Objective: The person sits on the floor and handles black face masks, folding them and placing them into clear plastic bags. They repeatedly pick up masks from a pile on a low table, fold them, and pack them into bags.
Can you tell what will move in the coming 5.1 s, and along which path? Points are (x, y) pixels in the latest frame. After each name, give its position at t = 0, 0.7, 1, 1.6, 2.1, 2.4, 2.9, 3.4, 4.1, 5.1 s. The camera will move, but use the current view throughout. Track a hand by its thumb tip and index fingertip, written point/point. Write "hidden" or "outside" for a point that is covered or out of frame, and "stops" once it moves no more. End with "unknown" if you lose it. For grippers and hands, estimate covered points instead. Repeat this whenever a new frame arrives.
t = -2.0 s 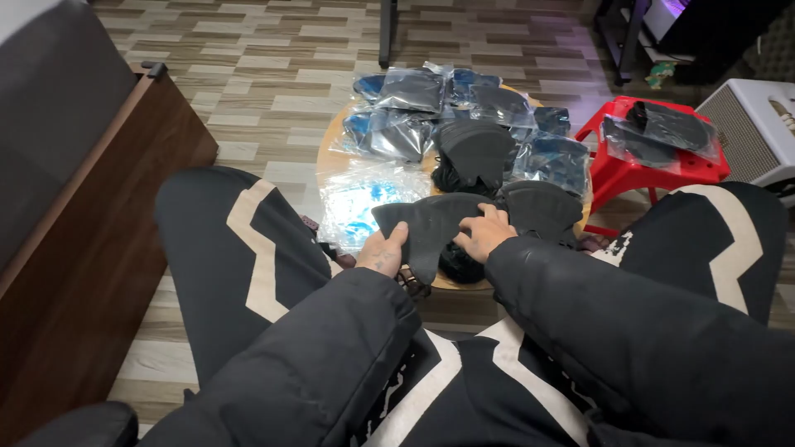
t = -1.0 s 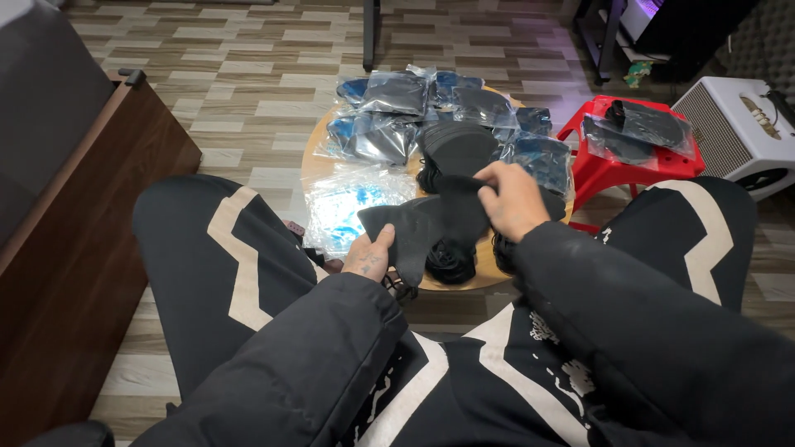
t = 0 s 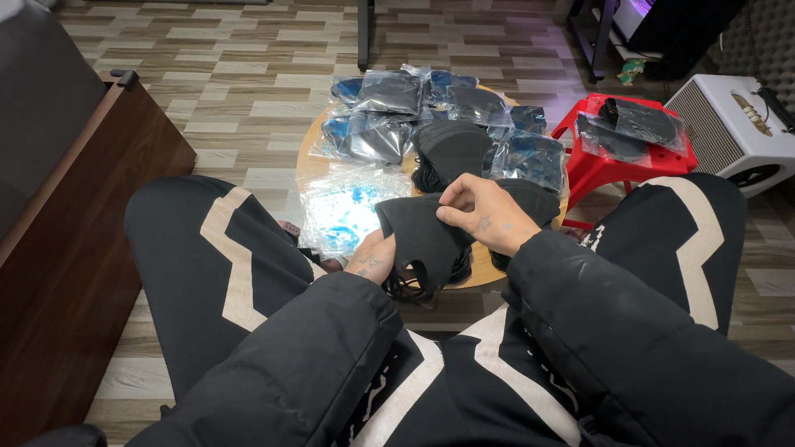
stack of black face masks: (412, 238) (427, 233) (426, 236) (413, 232) (402, 234) (402, 235) (403, 236) (387, 226) (416, 234) (429, 236)
black face mask: hidden hidden hidden hidden (439, 211) (439, 209) (442, 213) (455, 222) (429, 235) hidden
left hand: (421, 216)/(417, 229) (371, 181)/(396, 176) (381, 187)/(406, 181) (391, 225)/(383, 230) (386, 224)/(375, 228) (383, 225)/(373, 228) (384, 224)/(370, 227) (373, 216)/(362, 221) (419, 204)/(411, 212) (388, 191)/(412, 186)
right hand: (438, 214)/(441, 205) (447, 206)/(442, 223) (442, 205)/(439, 227) (451, 198)/(450, 219) (442, 238)/(444, 224) (442, 237)/(445, 223) (462, 204)/(462, 194) (478, 196)/(475, 191) (446, 215)/(450, 209) (447, 204)/(437, 227)

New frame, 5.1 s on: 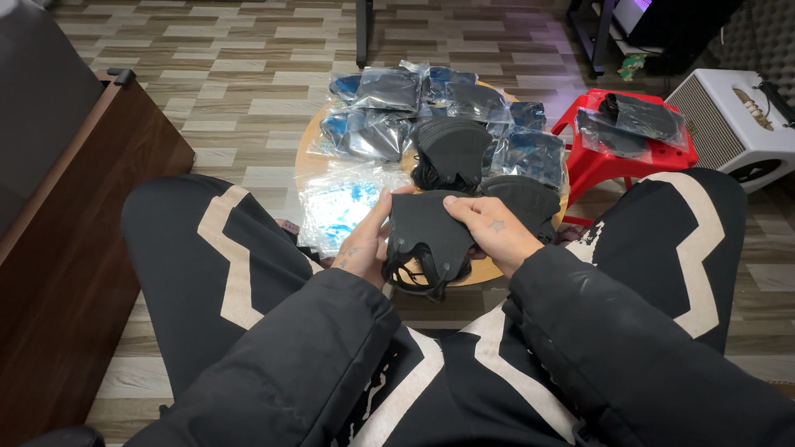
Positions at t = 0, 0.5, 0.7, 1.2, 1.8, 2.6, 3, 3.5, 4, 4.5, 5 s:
stack of black face masks: (429, 233) (413, 231) (400, 233) (403, 234) (404, 236) (404, 235) (403, 235) (403, 234) (383, 218) (413, 228) (422, 233)
black face mask: hidden hidden (439, 206) (439, 206) (439, 206) (439, 206) (432, 208) (438, 205) (453, 222) (423, 231) hidden
left hand: (387, 188)/(411, 184) (406, 221)/(396, 236) (379, 224)/(368, 235) (385, 222)/(376, 231) (387, 222)/(379, 231) (388, 222)/(378, 230) (386, 222)/(375, 230) (383, 223)/(372, 233) (363, 211)/(357, 226) (398, 211)/(398, 215) (408, 185)/(399, 213)
right hand: (446, 201)/(437, 225) (437, 202)/(434, 219) (439, 220)/(438, 221) (441, 240)/(442, 224) (441, 231)/(441, 226) (443, 237)/(442, 225) (450, 208)/(452, 202) (460, 188)/(459, 180) (468, 197)/(462, 198) (444, 206)/(451, 201) (443, 203)/(443, 214)

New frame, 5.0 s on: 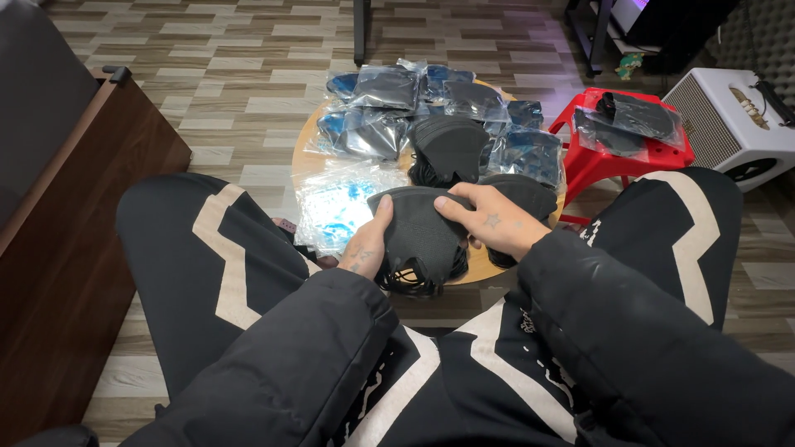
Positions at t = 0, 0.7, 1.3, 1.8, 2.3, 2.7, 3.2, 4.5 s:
stack of black face masks: (419, 231) (419, 231) (418, 233) (386, 226) (391, 227) (394, 228) (388, 224) (420, 231)
black face mask: hidden hidden hidden (436, 206) (436, 206) (436, 208) (444, 198) (430, 228)
left hand: (404, 183)/(396, 211) (369, 180)/(396, 175) (412, 207)/(406, 221) (366, 218)/(358, 230) (370, 218)/(359, 231) (362, 223)/(350, 235) (365, 218)/(358, 231) (409, 186)/(403, 212)
right hand: (439, 202)/(440, 213) (440, 197)/(439, 225) (430, 195)/(433, 214) (435, 228)/(439, 223) (436, 236)/(439, 226) (451, 213)/(453, 198) (471, 175)/(469, 169) (445, 203)/(452, 196)

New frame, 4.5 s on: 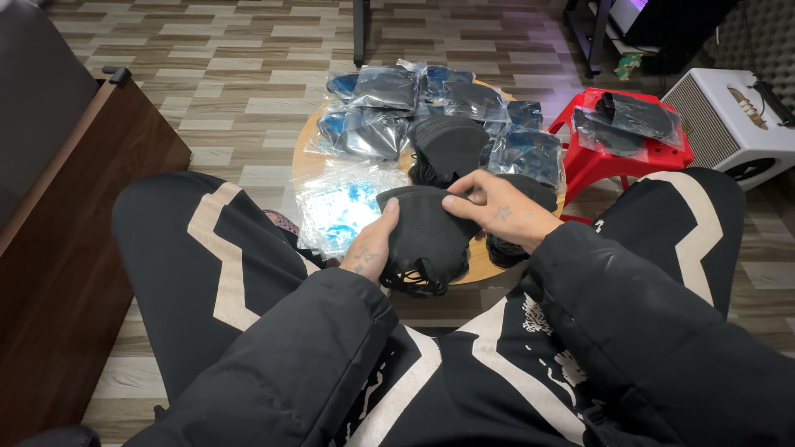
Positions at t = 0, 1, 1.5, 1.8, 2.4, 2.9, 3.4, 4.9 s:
stack of black face masks: (422, 231) (424, 231) (418, 231) (400, 229) (400, 229) (400, 226) (386, 214) (421, 227)
black face mask: hidden hidden hidden (437, 202) (437, 202) (445, 201) (436, 243) hidden
left hand: (412, 186)/(405, 212) (377, 179)/(403, 174) (420, 217)/(410, 224) (373, 227)/(364, 232) (393, 218)/(376, 220) (389, 217)/(375, 220) (394, 212)/(381, 214) (371, 180)/(392, 171)
right hand: (447, 203)/(454, 196) (434, 189)/(435, 216) (425, 201)/(426, 211) (437, 214)/(437, 211) (436, 235)/(440, 221) (470, 185)/(463, 168) (463, 212)/(449, 211) (443, 192)/(442, 219)

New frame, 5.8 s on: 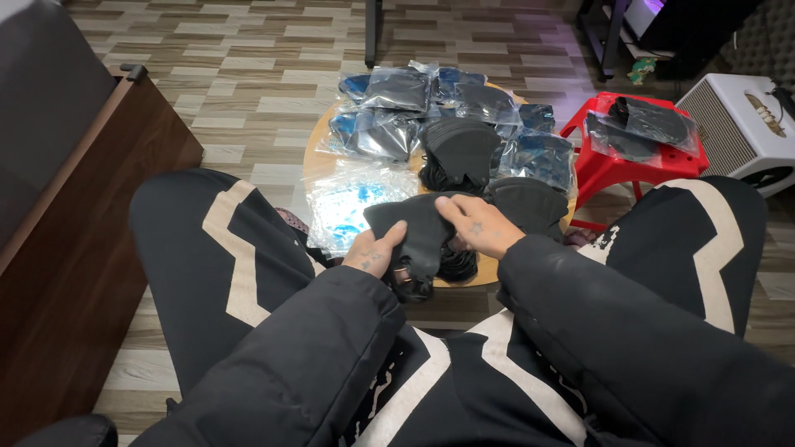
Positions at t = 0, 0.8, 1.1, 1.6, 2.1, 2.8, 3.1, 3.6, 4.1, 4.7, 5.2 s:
stack of black face masks: (415, 231) (405, 235) (407, 236) (407, 235) (400, 221) (426, 236) (435, 241) (449, 228) (440, 230) (413, 224) (393, 225)
black face mask: hidden (442, 208) (439, 207) (441, 204) (482, 212) (438, 231) (441, 238) hidden hidden hidden hidden
left hand: (407, 222)/(394, 232) (398, 224)/(384, 235) (397, 225)/(384, 235) (398, 227)/(386, 235) (384, 213)/(374, 224) (421, 196)/(413, 217) (430, 186)/(420, 218) (392, 183)/(416, 171) (389, 182)/(411, 176) (401, 218)/(391, 222) (382, 220)/(374, 228)
right hand: (439, 200)/(443, 221) (442, 241)/(448, 222) (452, 233)/(460, 223) (464, 197)/(464, 185) (500, 190)/(498, 188) (455, 213)/(463, 208) (452, 219)/(458, 198) (466, 200)/(462, 219) (448, 197)/(437, 215) (454, 202)/(457, 206) (443, 236)/(443, 232)

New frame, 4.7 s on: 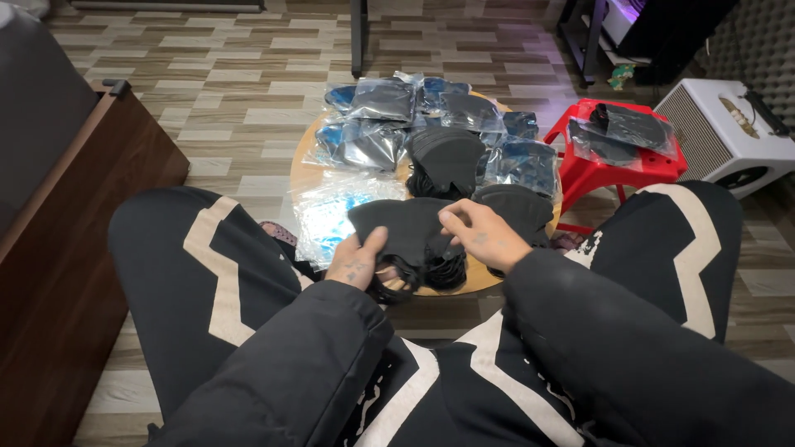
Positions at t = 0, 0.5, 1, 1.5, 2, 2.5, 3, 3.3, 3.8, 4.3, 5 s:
stack of black face masks: (402, 233) (383, 235) (389, 236) (390, 237) (385, 227) (414, 243) (428, 246) (432, 244) (431, 244) (443, 227) (485, 225)
black face mask: hidden (433, 214) (433, 214) (435, 222) (467, 226) (424, 239) hidden hidden hidden hidden hidden
left hand: (389, 228)/(380, 233) (371, 230)/(364, 239) (372, 232)/(364, 237) (373, 230)/(363, 236) (378, 219)/(372, 226) (411, 228)/(404, 226) (422, 213)/(418, 221) (383, 203)/(410, 197) (375, 192)/(412, 192) (431, 219)/(418, 218) (351, 241)/(335, 233)
right hand: (442, 211)/(445, 215) (433, 245)/(433, 241) (434, 243)/(431, 239) (457, 225)/(455, 217) (495, 200)/(489, 201) (449, 218)/(454, 217) (441, 219)/(443, 235) (448, 214)/(442, 238) (443, 211)/(442, 237) (437, 215)/(441, 217) (493, 219)/(498, 218)

